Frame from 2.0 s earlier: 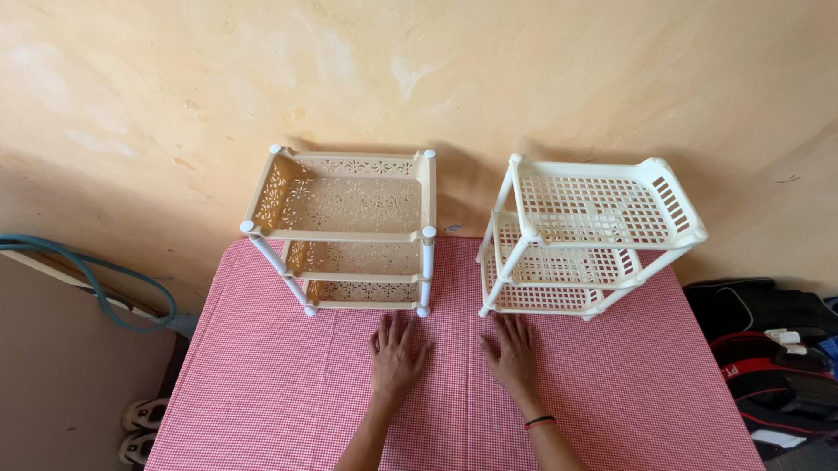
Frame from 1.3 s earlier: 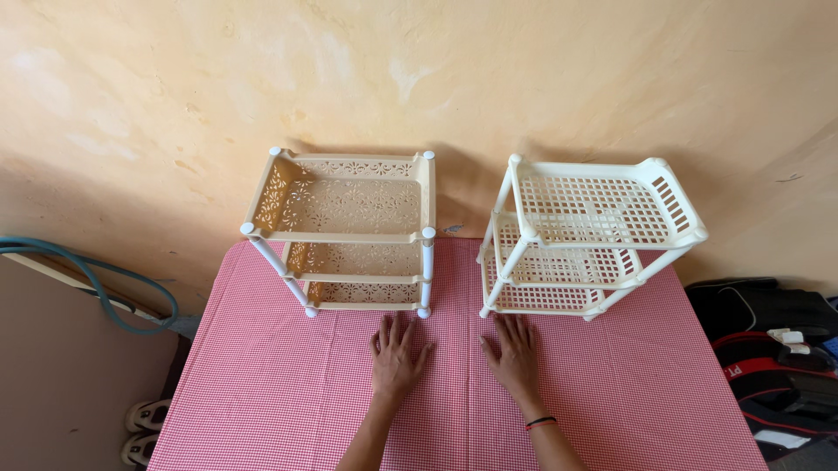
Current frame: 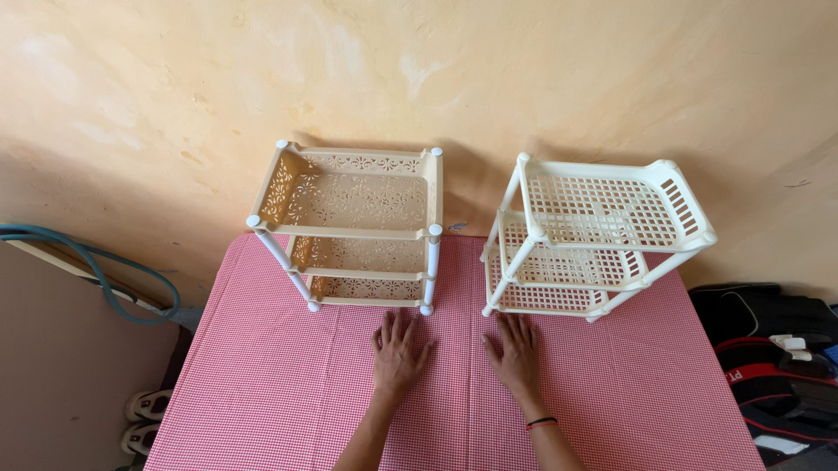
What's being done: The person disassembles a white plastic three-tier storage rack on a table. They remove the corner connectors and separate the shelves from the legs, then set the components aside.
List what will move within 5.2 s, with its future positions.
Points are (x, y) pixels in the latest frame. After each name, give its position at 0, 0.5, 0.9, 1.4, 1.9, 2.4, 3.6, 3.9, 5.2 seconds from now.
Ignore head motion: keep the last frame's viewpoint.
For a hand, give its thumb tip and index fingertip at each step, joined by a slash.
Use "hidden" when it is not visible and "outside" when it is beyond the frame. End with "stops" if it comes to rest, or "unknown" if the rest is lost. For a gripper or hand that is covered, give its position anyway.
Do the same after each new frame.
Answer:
white lattice three-tier rack: (589, 242) (589, 242) (589, 242) (589, 242) (589, 242) (589, 242) (589, 242) (589, 242) (672, 243)
left hand: (434, 342)/(413, 316) (391, 330)/(368, 308) (343, 314)/(292, 296) (314, 272)/(280, 258) (319, 267)/(279, 258) (314, 265)/(268, 258) (318, 275)/(268, 269) (387, 299)/(347, 285) (582, 284)/(562, 255)
right hand: (482, 340)/(498, 313) (471, 336)/(479, 318) (429, 293)/(457, 256) (424, 272)/(436, 244) (418, 269)/(432, 243) (411, 266)/(423, 238) (413, 272)/(424, 240) (450, 273)/(456, 247) (676, 280)/(688, 259)

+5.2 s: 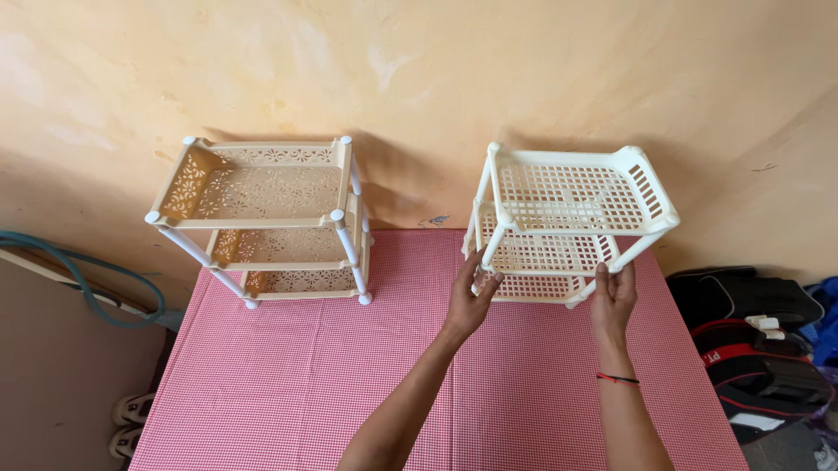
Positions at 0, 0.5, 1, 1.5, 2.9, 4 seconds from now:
white lattice three-tier rack: (563, 229) (505, 231) (454, 238) (451, 248) (451, 245) (465, 259)
left hand: (502, 274)/(485, 245) (441, 283)/(422, 257) (397, 301)/(383, 275) (388, 308)/(376, 286) (390, 308)/(374, 285) (425, 358)/(413, 330)
right hand: (601, 266)/(613, 244) (544, 272)/(551, 256) (502, 286)/(512, 267) (492, 297)/(509, 272) (491, 297)/(501, 277) (508, 302)/(538, 273)

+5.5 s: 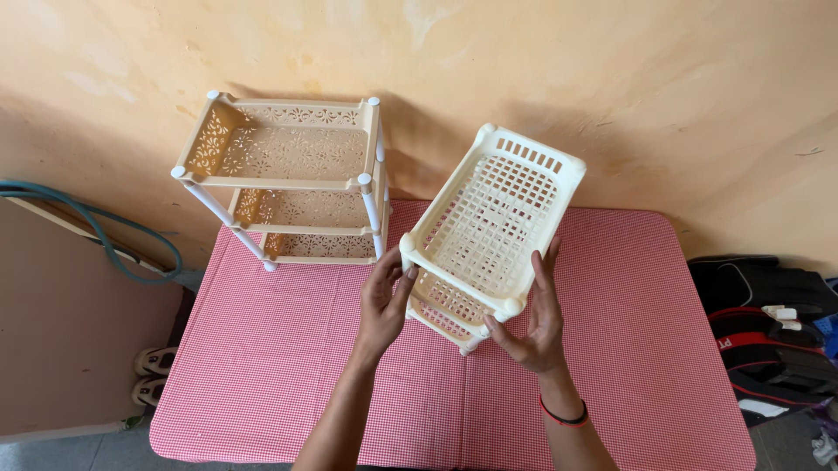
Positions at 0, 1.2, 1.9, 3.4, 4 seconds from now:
left hand: (415, 272)/(410, 243) (455, 318)/(423, 261) (447, 214)/(443, 184) (431, 238)/(390, 184) (411, 279)/(397, 247)
right hand: (489, 319)/(536, 253) (534, 309)/(596, 279) (436, 318)/(534, 286) (530, 310)/(598, 277) (570, 285)/(625, 259)

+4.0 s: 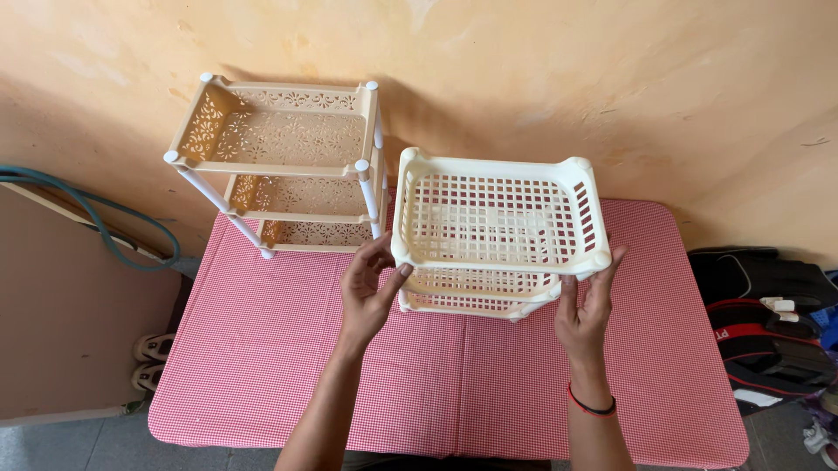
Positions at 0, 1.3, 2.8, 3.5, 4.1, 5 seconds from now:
white lattice three-tier rack: (491, 239) (493, 238) (498, 236) (475, 232) stops
left hand: (406, 268)/(392, 235) (425, 313)/(425, 299) (431, 270)/(421, 229) (432, 308)/(420, 273) (434, 308)/(420, 269) (442, 314)/(432, 271)
right hand: (567, 274)/(623, 248) (441, 314)/(543, 262) (501, 324)/(549, 248) (520, 305)/(539, 256) (526, 305)/(547, 259) (499, 318)/(553, 297)

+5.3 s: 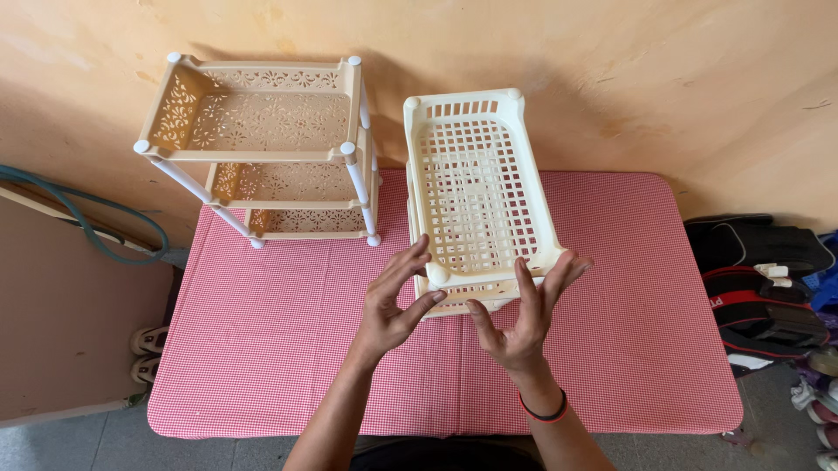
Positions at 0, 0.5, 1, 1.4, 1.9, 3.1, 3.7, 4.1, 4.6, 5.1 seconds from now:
white lattice three-tier rack: (475, 211) (500, 216) (506, 222) (506, 222) (476, 267) (468, 294) (463, 292) stops
left hand: (443, 299)/(433, 256) (508, 299)/(498, 253) (520, 276)/(494, 223) (426, 238)/(406, 205) (401, 291)/(388, 257) (407, 292)/(394, 269) (401, 285)/(392, 262) (397, 303)/(394, 272) (406, 304)/(403, 272) (451, 300)/(453, 259)
right hand: (470, 306)/(519, 260) (470, 332)/(538, 297) (515, 298)/(530, 275) (541, 292)/(554, 263) (555, 289)/(558, 256) (538, 286)/(534, 265) (532, 287)/(536, 260) (520, 299)/(535, 265) (517, 300)/(529, 264) (495, 291)/(506, 240)

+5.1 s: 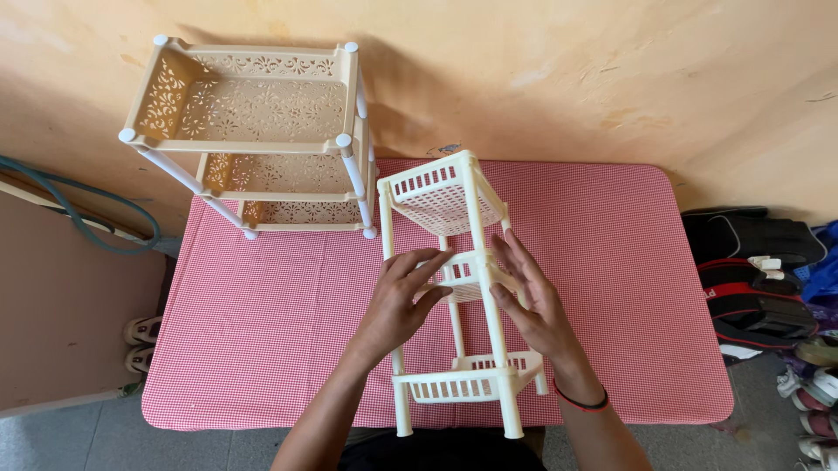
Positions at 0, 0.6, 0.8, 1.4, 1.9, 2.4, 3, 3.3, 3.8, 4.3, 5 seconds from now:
white lattice three-tier rack: (458, 285) (469, 280) (471, 278) (481, 279) (481, 278) (477, 268) (476, 255) (476, 246) (472, 243) stops
left hand: (449, 296)/(451, 254) (455, 265)/(442, 223) (426, 243)/(406, 208) (439, 243)/(420, 204) (440, 245)/(418, 209) (443, 242)/(418, 195) (438, 246)/(411, 183) (441, 250)/(414, 188) (435, 250)/(410, 188) (425, 255)/(420, 210) (420, 253)/(418, 215)
right hand: (494, 287)/(506, 234) (506, 269)/(521, 217) (508, 268)/(523, 213) (510, 250)/(524, 197) (512, 254)/(526, 198) (519, 249)/(539, 193) (520, 259)/(559, 187) (522, 258)/(569, 186) (517, 259)/(558, 194) (523, 253)/(553, 199) (524, 255)/(551, 206)

